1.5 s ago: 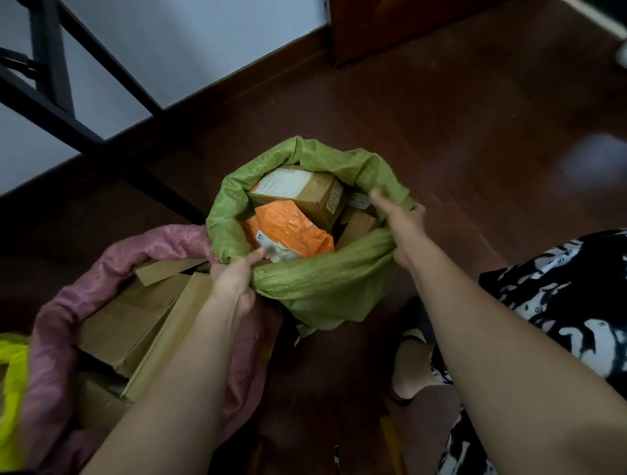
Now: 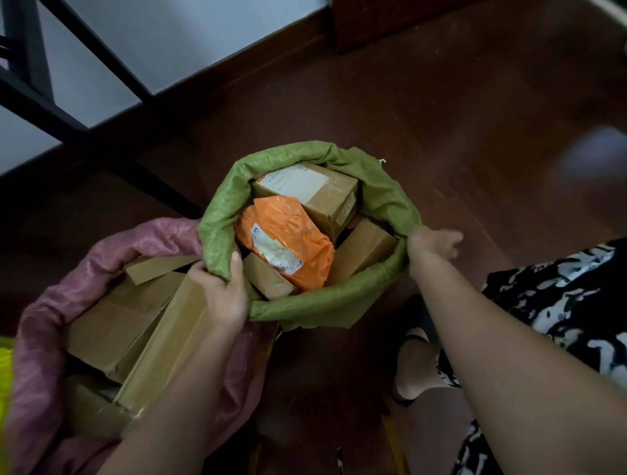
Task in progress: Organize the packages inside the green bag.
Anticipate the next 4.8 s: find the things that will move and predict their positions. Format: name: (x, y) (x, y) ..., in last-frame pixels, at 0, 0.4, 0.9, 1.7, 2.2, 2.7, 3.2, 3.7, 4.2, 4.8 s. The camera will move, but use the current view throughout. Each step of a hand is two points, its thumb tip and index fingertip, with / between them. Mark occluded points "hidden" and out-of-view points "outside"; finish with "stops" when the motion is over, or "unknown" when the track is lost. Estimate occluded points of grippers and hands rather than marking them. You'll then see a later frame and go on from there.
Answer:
green woven bag: (310, 235) (311, 232) (313, 234) (314, 234) (317, 239) (319, 236) (318, 230) (319, 236) (323, 241) (327, 246)
left hand: (236, 254)/(212, 265) (241, 240)/(208, 219) (204, 241)/(220, 239) (223, 156)/(228, 160) (238, 163)/(238, 167) (213, 191)/(224, 197) (246, 208)/(204, 203) (231, 266)/(237, 266) (269, 283)/(258, 286) (266, 314)/(248, 303)
right hand: (423, 229)/(441, 235) (384, 206)/(400, 187) (407, 181)/(405, 184) (364, 162)/(356, 162) (375, 152)/(365, 147) (380, 156)/(370, 149) (387, 152)/(387, 162) (421, 213)/(422, 222) (393, 249)/(418, 268) (390, 286)/(423, 288)

